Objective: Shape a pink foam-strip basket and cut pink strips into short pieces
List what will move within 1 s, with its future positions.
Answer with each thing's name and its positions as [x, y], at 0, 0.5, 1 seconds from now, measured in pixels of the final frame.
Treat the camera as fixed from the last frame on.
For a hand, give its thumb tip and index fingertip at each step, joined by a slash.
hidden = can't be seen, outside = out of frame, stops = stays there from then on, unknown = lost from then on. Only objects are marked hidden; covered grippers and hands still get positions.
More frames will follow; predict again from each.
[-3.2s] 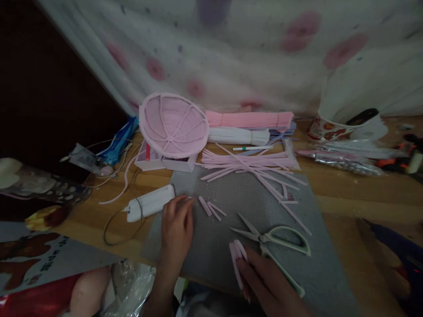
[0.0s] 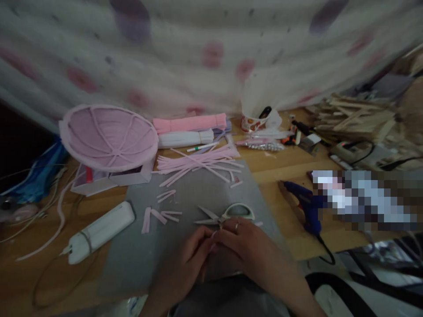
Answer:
left hand: [213, 235]/[217, 247] [216, 243]/[224, 240] [216, 243]/[221, 241]

